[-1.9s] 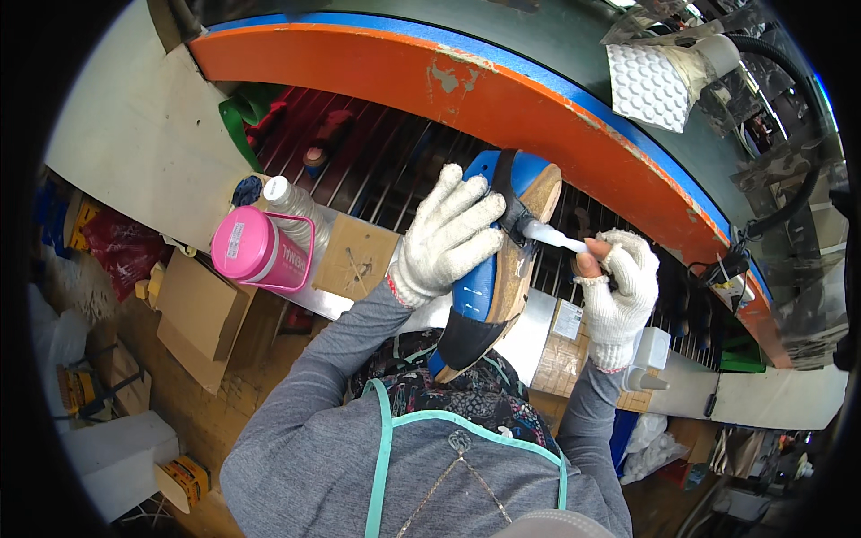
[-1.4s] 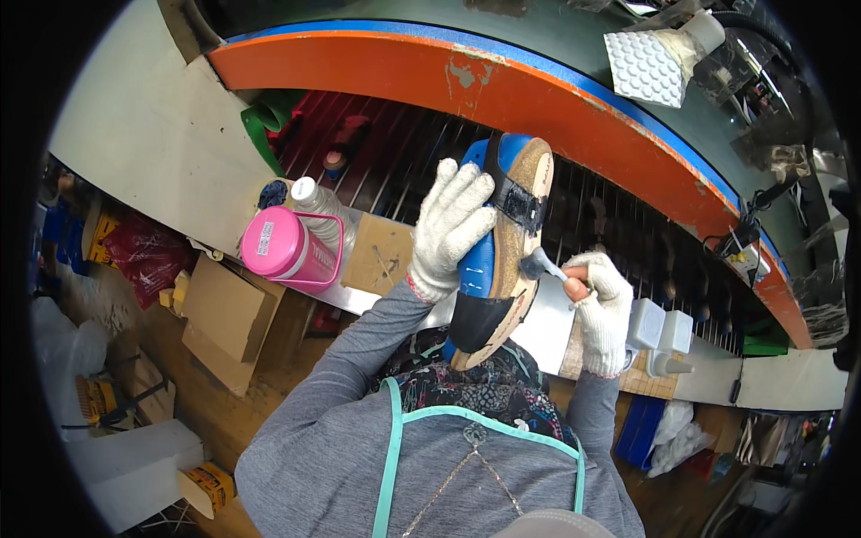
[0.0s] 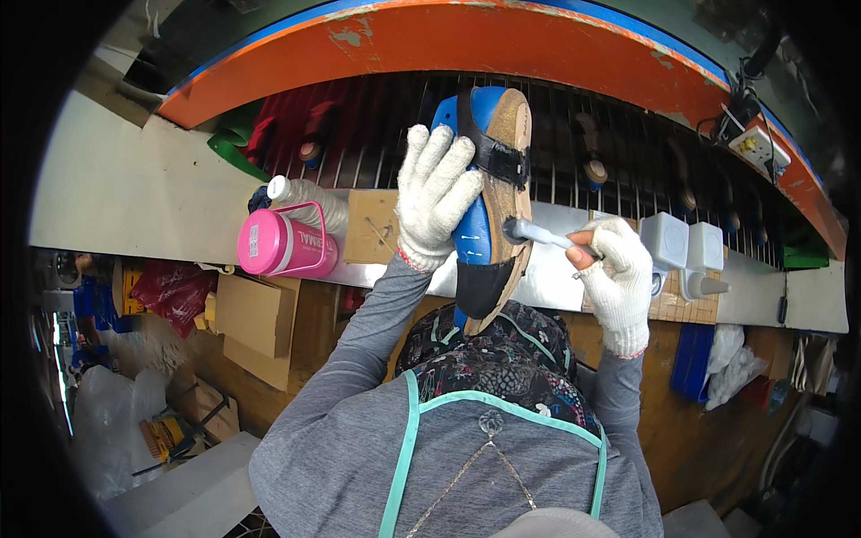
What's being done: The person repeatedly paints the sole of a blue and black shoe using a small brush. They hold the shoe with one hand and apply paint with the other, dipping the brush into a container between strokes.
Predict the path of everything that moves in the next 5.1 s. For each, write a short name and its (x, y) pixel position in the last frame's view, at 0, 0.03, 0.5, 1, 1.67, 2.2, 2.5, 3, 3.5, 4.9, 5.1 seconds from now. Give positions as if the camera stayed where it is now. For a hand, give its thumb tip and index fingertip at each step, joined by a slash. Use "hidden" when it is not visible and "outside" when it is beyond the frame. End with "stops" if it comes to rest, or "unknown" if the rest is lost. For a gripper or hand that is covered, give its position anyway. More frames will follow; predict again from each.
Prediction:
blue and black sandal with cork sole: (492, 210) (494, 211) (552, 221) (609, 224) (604, 224) (589, 202) (583, 200) (590, 225) (601, 244) (623, 280) (604, 268)
small white brush: (542, 235) (543, 239) (608, 249) (634, 277) (641, 274) (623, 265) (626, 242) (635, 248) (652, 260) (650, 265) (654, 298)
left hand: (480, 196)/(477, 178) (482, 197)/(479, 178) (539, 197)/(538, 182) (597, 205)/(605, 180) (587, 202)/(601, 177) (571, 189)/(578, 155) (564, 187)/(572, 151) (572, 218)/(577, 186) (589, 241)/(591, 209) (607, 339)/(628, 309) (596, 288)/(611, 256)
right hand: (566, 253)/(570, 243) (567, 257)/(572, 247) (617, 266)/(624, 255) (642, 301)/(640, 297) (652, 291)/(656, 281) (637, 289)/(636, 282) (638, 267)/(644, 261) (646, 266)/(652, 254) (663, 278)/(669, 267) (659, 279)/(660, 271) (658, 314)/(657, 316)

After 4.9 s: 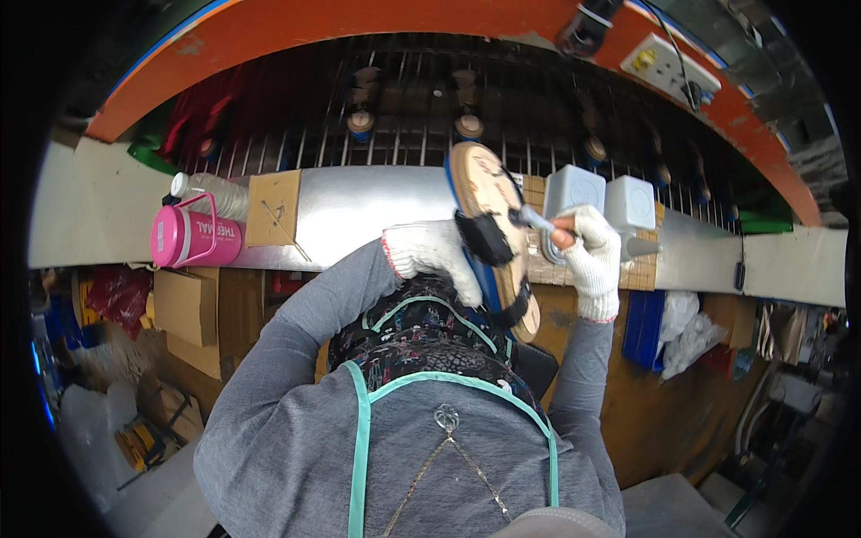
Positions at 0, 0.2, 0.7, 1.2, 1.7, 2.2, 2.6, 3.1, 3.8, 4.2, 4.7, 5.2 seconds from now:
blue and black sandal with cork sole: (492, 239) (463, 227) (397, 215) (452, 217) (465, 213) (442, 200) (439, 193) (438, 197) (410, 183) (417, 182) (399, 189) (392, 189)
small white brush: (538, 222) (567, 262) (565, 256) (562, 253) (507, 196) (484, 148) (487, 175) (477, 179) (455, 203) (462, 224) (468, 237) (453, 206)
left hand: (471, 308)/(505, 273) (449, 250)/(475, 213) (381, 184)/(435, 182) (410, 159)/(463, 180) (450, 184)/(474, 185) (433, 173)/(447, 167) (419, 135)/(454, 148) (404, 141)/(437, 146) (384, 132)/(415, 131) (385, 122)/(417, 129) (366, 141)/(385, 138) (366, 146)/(381, 139)
right hand: (551, 238)/(553, 228) (573, 280)/(573, 282) (565, 275)/(571, 275) (568, 270)/(573, 269) (521, 223)/(531, 209) (509, 170)/(519, 155) (517, 180)/(523, 166) (495, 204)/(504, 193) (479, 220)/(487, 208) (488, 231)/(495, 217) (490, 257)/(494, 246) (475, 226)/(482, 212)

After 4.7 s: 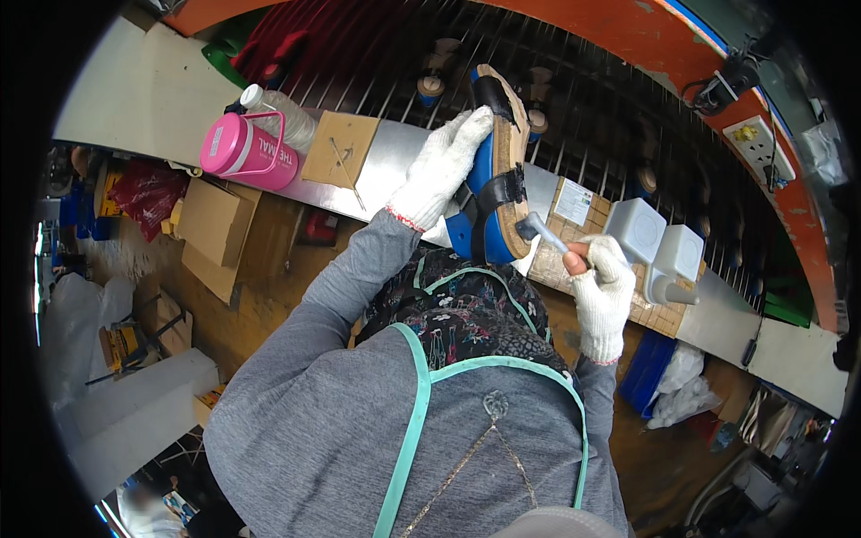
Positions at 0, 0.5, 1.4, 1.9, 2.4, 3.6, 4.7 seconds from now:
blue and black sandal with cork sole: (496, 167) (479, 165) (471, 187) (441, 223) (443, 210) (381, 90) (324, 57)
small white brush: (546, 234) (543, 201) (529, 190) (491, 186) (500, 191) (487, 110) (536, 205)
left hand: (485, 111)/(491, 115) (481, 115)/(487, 114) (531, 201)/(546, 173) (492, 174)/(559, 193) (476, 157)/(542, 172) (369, 98)/(396, 97) (415, 83)/(402, 64)
right hand: (562, 259)/(567, 250) (559, 225)/(568, 215) (551, 202)/(555, 184) (516, 182)/(510, 163) (523, 170)/(522, 162) (500, 128)/(505, 129) (543, 227)/(546, 230)

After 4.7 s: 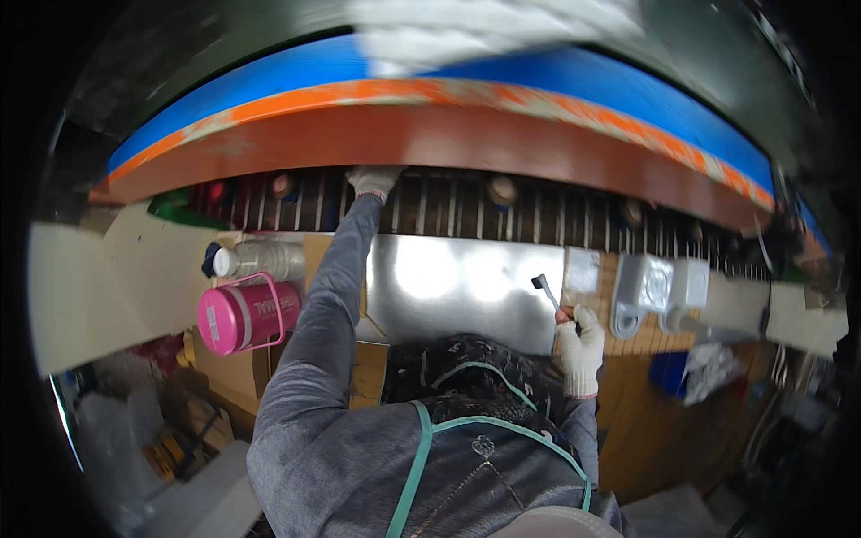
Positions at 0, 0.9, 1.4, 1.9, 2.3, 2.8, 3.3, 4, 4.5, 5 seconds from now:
blue and black sandal with cork sole: hidden (446, 266) (586, 367) (590, 379) (573, 373) (579, 361) (591, 353) (575, 349) (549, 343) (525, 334)
small white brush: (549, 293) (620, 329) (638, 331) (630, 346) (650, 305) (636, 324) (659, 316) (614, 352) (606, 328) (576, 333)
left hand: (385, 159)/(364, 141) (399, 303)/(428, 229) (587, 333)/(601, 331) (585, 355)/(597, 364) (563, 351)/(578, 367) (571, 334)/(590, 349) (581, 325)/(606, 342) (563, 322)/(576, 342) (535, 322)/(552, 343) (509, 312)/(521, 330)
right hand: (561, 317)/(563, 315) (623, 345)/(622, 346) (637, 347)/(643, 346) (628, 371)/(636, 358) (656, 332)/(671, 325) (654, 340)/(670, 335) (675, 338)/(691, 328) (624, 369)/(627, 356) (626, 351)/(643, 345) (599, 352)/(602, 335)

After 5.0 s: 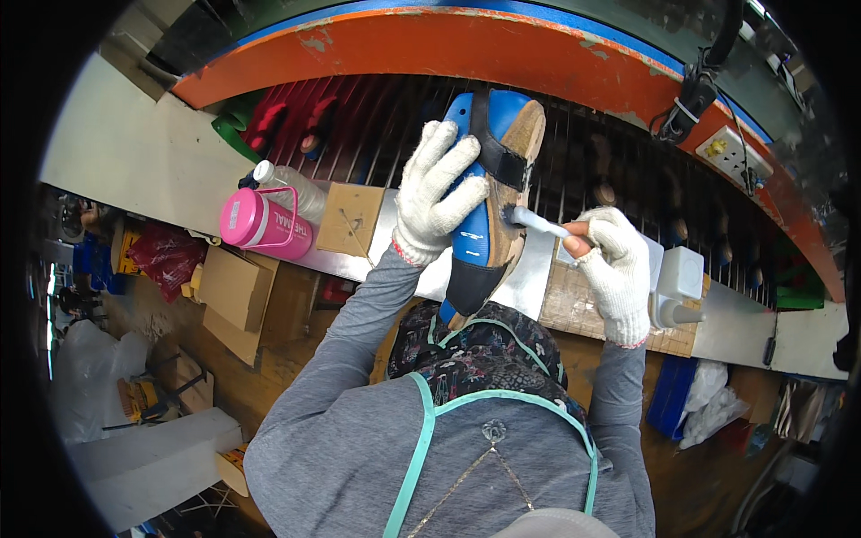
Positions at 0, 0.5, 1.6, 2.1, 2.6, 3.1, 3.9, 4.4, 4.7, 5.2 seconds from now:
blue and black sandal with cork sole: (490, 206) (491, 204) (495, 211) (501, 205) (490, 198) (491, 198) (501, 200) (535, 232) (549, 237) (568, 280)
small white brush: (541, 225) (533, 267) (536, 254) (540, 263) (539, 229) (530, 265) (545, 246) (555, 242) (568, 233) (597, 281)
left hand: (480, 195)/(483, 185) (486, 186)/(480, 171) (487, 195)/(485, 180) (493, 189)/(485, 165) (480, 182)/(476, 160) (475, 185)/(472, 153) (484, 192)/(485, 158) (527, 230)/(526, 202) (541, 289)/(555, 255) (548, 340)/(569, 306)
right hand: (564, 245)/(568, 234) (552, 276)/(559, 261) (553, 273)/(558, 262) (548, 288)/(544, 285) (552, 257)/(556, 248) (542, 285)/(548, 276) (557, 270)/(565, 259) (569, 262)/(576, 248) (583, 253)/(590, 237) (612, 293)/(618, 281)

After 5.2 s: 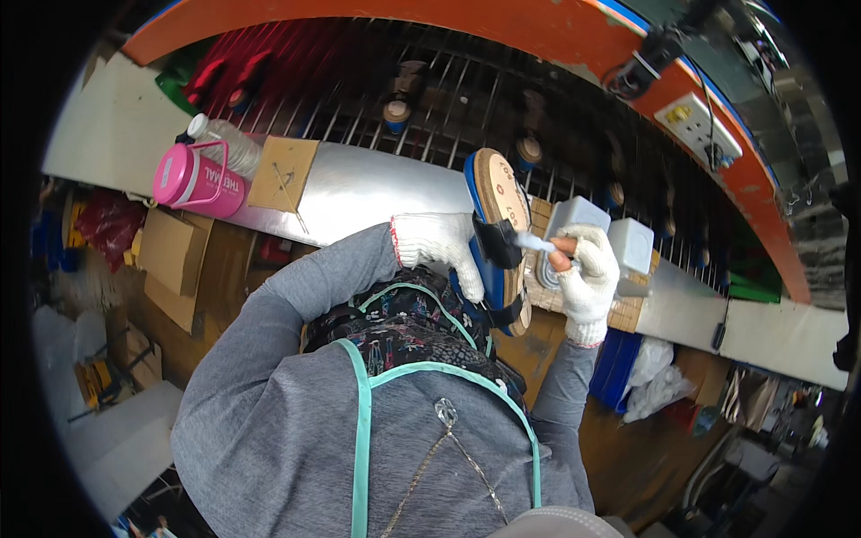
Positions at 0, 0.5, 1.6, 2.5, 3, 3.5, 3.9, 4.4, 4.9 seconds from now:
blue and black sandal with cork sole: (499, 239) (442, 205) (494, 218) (446, 196) (450, 201) (436, 196) (426, 179) (431, 175) (426, 185)
small white brush: (533, 243) (563, 284) (532, 220) (488, 190) (489, 199) (474, 188) (461, 209) (474, 207) (475, 183)
left hand: (473, 304)/(501, 268) (410, 156)/(472, 178) (486, 179)/(500, 192) (435, 136)/(464, 153) (429, 146)/(457, 156) (423, 147)/(437, 145) (412, 127)/(434, 131) (416, 117)/(437, 127) (403, 131)/(427, 137)
right hand: (549, 258)/(556, 245) (564, 306)/(566, 309) (543, 248)/(554, 237) (513, 209)/(524, 197) (504, 226)/(512, 220) (494, 213)/(504, 205) (484, 230)/(491, 220) (494, 224)/(500, 212) (490, 216)/(493, 207)

